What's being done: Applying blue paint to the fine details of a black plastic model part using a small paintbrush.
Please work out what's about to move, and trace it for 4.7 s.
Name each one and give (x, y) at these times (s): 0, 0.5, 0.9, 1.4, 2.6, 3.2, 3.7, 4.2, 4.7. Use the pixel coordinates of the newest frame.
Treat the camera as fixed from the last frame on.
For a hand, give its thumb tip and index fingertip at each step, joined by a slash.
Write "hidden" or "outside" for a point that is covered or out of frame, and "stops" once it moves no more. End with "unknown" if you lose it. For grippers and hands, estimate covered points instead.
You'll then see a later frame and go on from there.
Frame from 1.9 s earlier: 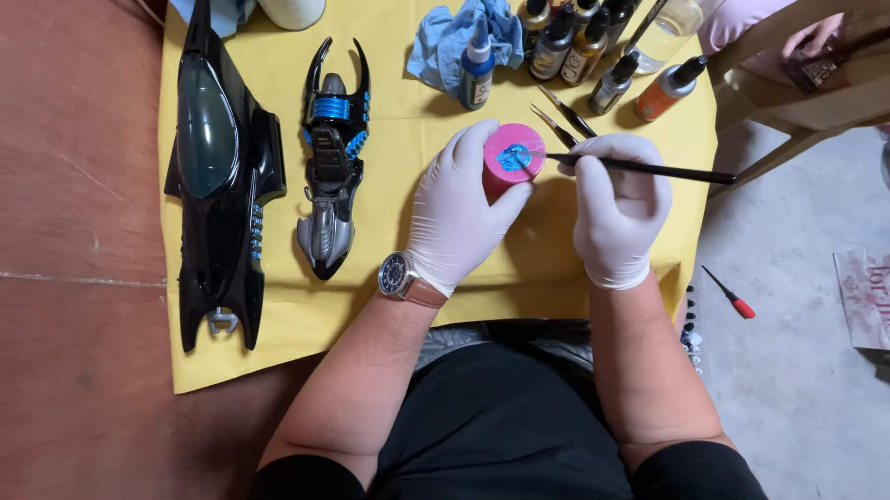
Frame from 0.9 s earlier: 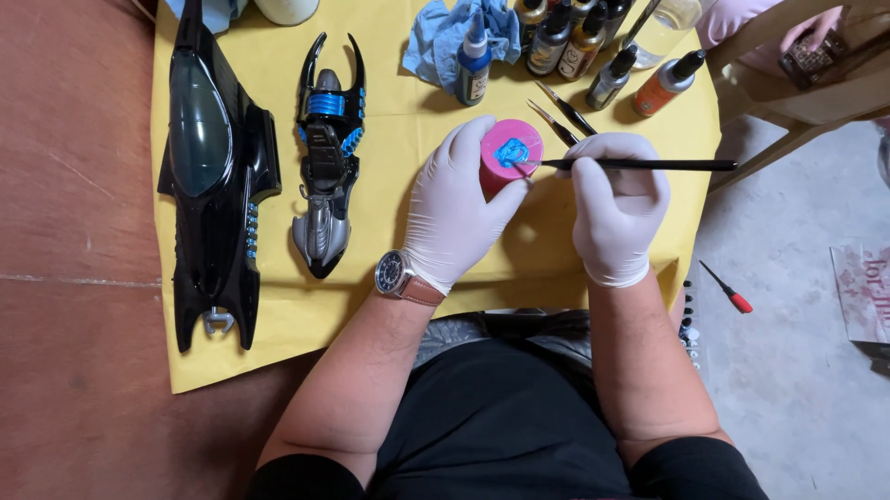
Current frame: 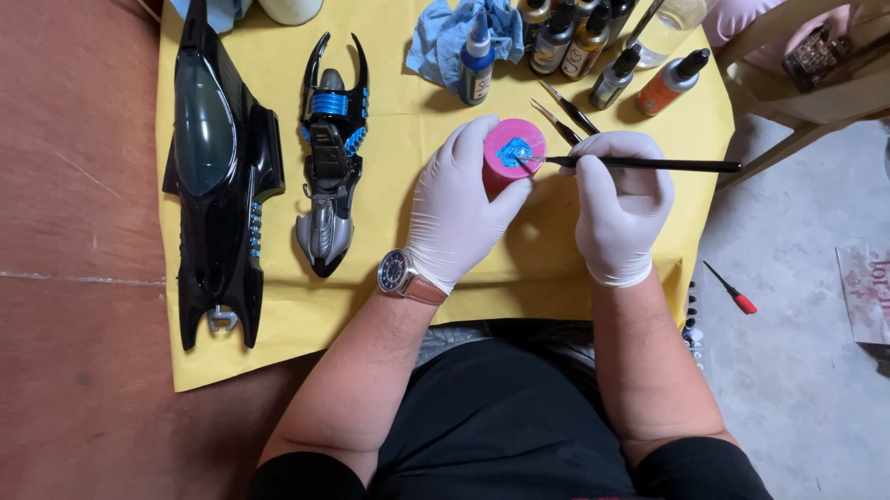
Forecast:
thin black-handled paintbrush: (633, 162) (644, 158) (627, 160) (631, 159) (645, 160) (645, 160) (659, 160) stops
black pronged model part with blue details: (330, 153) (330, 153) (330, 153) (330, 153) (330, 153) (330, 153) (330, 153) (330, 153) (360, 140)
left hand: (524, 183)/(495, 118) (528, 185)/(495, 120) (523, 183)/(496, 118) (524, 184)/(496, 120) (526, 184)/(494, 119) (528, 183)/(496, 118) (535, 188)/(482, 102) (340, 128)/(328, 121) (364, 140)/(310, 163)
right hand: (584, 154)/(585, 157) (591, 150)/(595, 154) (576, 151)/(578, 152) (581, 149)/(583, 149) (595, 152)/(599, 156) (599, 151)/(602, 155) (612, 154)/(610, 148) (612, 154)/(610, 146) (614, 150)/(618, 149)

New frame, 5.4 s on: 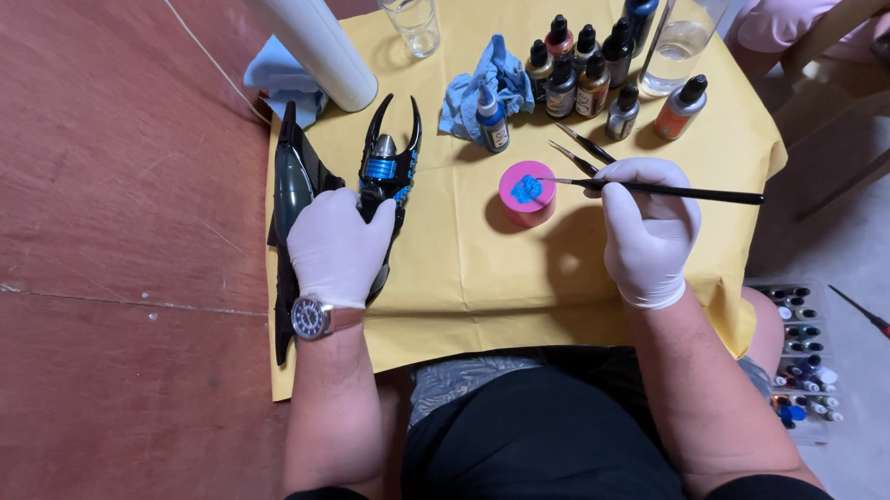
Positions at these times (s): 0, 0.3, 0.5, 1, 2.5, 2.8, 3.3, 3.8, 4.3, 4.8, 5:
thin black-handled paintbrush: (654, 189) (664, 192) (617, 225) (567, 234) (556, 230) (557, 231) (559, 228) (562, 228) (566, 228) stops
black pronged model part with blue details: (381, 194) (399, 210) (416, 225) (424, 240) (425, 240) (426, 240) (423, 240) (422, 241) (423, 247) (426, 250) (433, 252)
left hand: (392, 205)/(361, 219) (411, 225)/(385, 233) (416, 245)/(412, 250) (426, 255)/(423, 261) (425, 254)/(420, 259) (425, 256)/(419, 259) (426, 257)/(419, 260) (417, 256)/(416, 263) (419, 262)/(420, 269) (421, 270)/(423, 274) (428, 274)/(426, 277)
right hand: (607, 181)/(611, 176) (630, 190)/(630, 184) (604, 227)/(599, 220) (558, 239)/(551, 226) (546, 232)/(540, 222) (549, 232)/(542, 222) (553, 231)/(545, 218) (556, 231)/(547, 219) (561, 231)/(553, 219) (563, 234)/(553, 222) (567, 234)/(557, 225)

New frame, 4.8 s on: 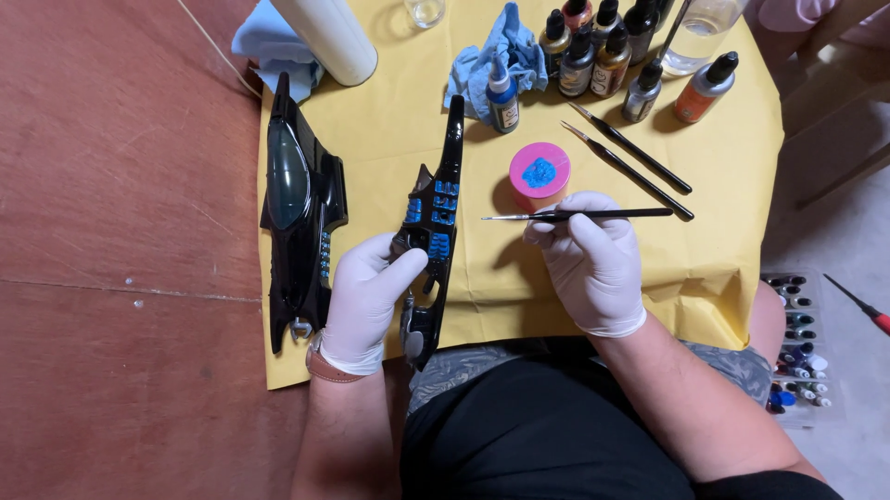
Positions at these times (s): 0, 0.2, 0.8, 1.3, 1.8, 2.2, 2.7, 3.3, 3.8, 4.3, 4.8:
thin black-handled paintbrush: (580, 215) (586, 216) (608, 234) (604, 241) (601, 234) (597, 233) (589, 233) (665, 205) (660, 197) (678, 209) (596, 243)
black pronged model part with blue details: (431, 233) (439, 236) (442, 243) (445, 233) stops
left hand: (424, 254)/(425, 258) (430, 259)/(428, 262) (429, 263)/(422, 272) (436, 251)/(433, 254) (438, 248)/(436, 253) (437, 246)/(436, 251) (439, 242)/(438, 247) (439, 245)/(439, 248) (439, 246)/(440, 249) (436, 249)/(440, 258) (442, 245)/(443, 249)
right hand: (575, 218)/(564, 206) (581, 219)/(570, 209) (573, 238)/(583, 226) (569, 240)/(582, 230) (562, 233)/(575, 224) (550, 230)/(565, 221) (541, 227)/(555, 220) (614, 188)/(629, 189) (614, 191)/(624, 186) (635, 200)/(639, 190) (551, 237)/(568, 231)

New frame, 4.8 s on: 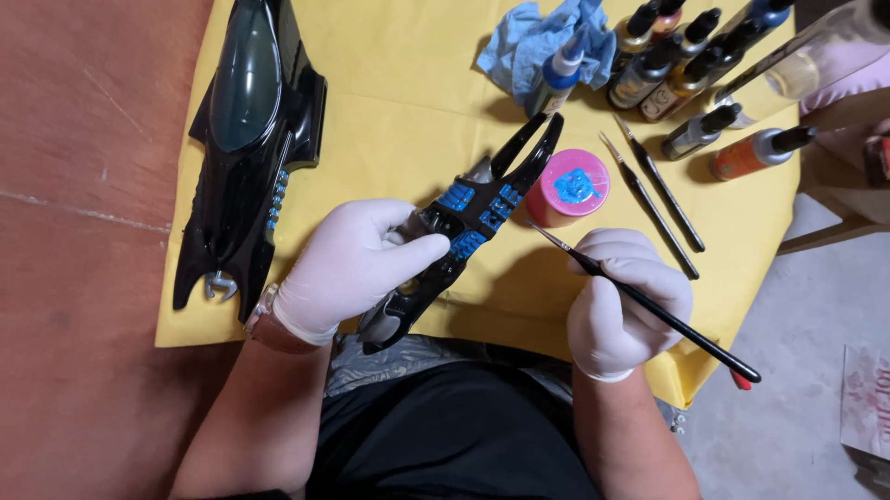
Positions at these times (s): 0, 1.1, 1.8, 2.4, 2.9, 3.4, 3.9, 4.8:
thin black-handled paintbrush: (642, 300) (622, 293) stops
right hand: (593, 277)/(609, 273) (574, 268)/(585, 264) stops

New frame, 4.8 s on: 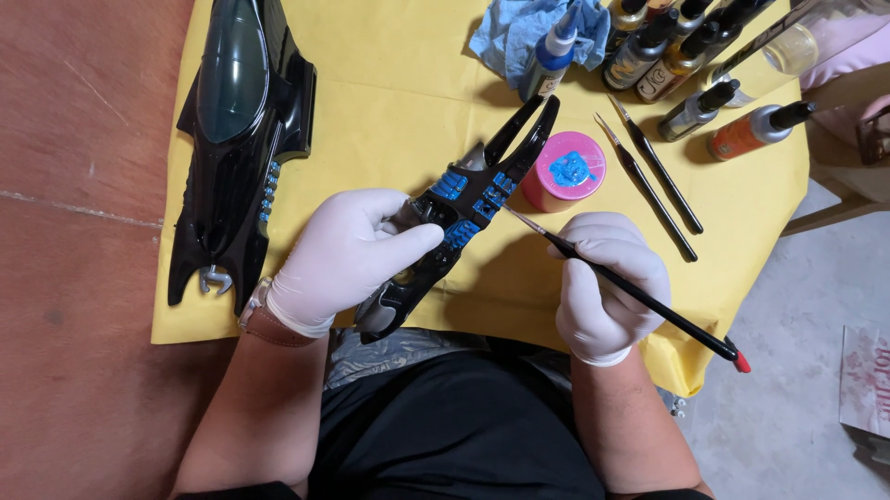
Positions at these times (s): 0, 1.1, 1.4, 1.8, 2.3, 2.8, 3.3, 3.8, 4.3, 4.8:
thin black-handled paintbrush: (620, 282) (620, 281) (619, 282) (619, 283) (621, 282) (620, 285) (663, 271) (632, 274) (616, 290) (631, 274)
right hand: (569, 257)/(580, 253) (570, 253)/(579, 251) (570, 254)/(581, 253) (568, 256)/(580, 251) (571, 256)/(581, 251) (572, 257)/(582, 253) (627, 255)/(637, 246) (593, 254)/(608, 246) (574, 267)/(581, 260) (593, 249)/(603, 243)

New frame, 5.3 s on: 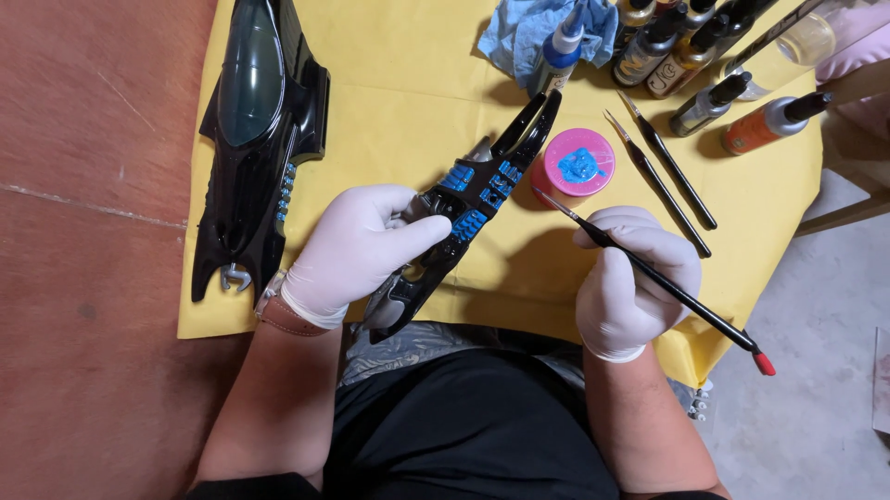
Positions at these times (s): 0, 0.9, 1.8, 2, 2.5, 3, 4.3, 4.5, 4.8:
thin black-handled paintbrush: (645, 269) (646, 270) (664, 269) (675, 262) (690, 255) (686, 253) stops
black pronged model part with blue details: (460, 212) (460, 213) (462, 216) (463, 218) (427, 208) (428, 194) (412, 219) stops
left hand: (449, 225)/(444, 234) (451, 225)/(442, 231) (449, 226)/(441, 228) (452, 230)/(443, 231) (434, 218)/(388, 235) (435, 213)/(386, 223) (398, 306)/(307, 253) (382, 295)/(301, 252) (383, 300)/(314, 249)
right hand: (608, 247)/(617, 240) (610, 253)/(622, 242) (634, 258)/(640, 245) (651, 250)/(652, 240) (658, 245)/(665, 235) (658, 242)/(664, 236) (650, 240)/(660, 232) (646, 240)/(655, 232) (642, 239)/(652, 229)

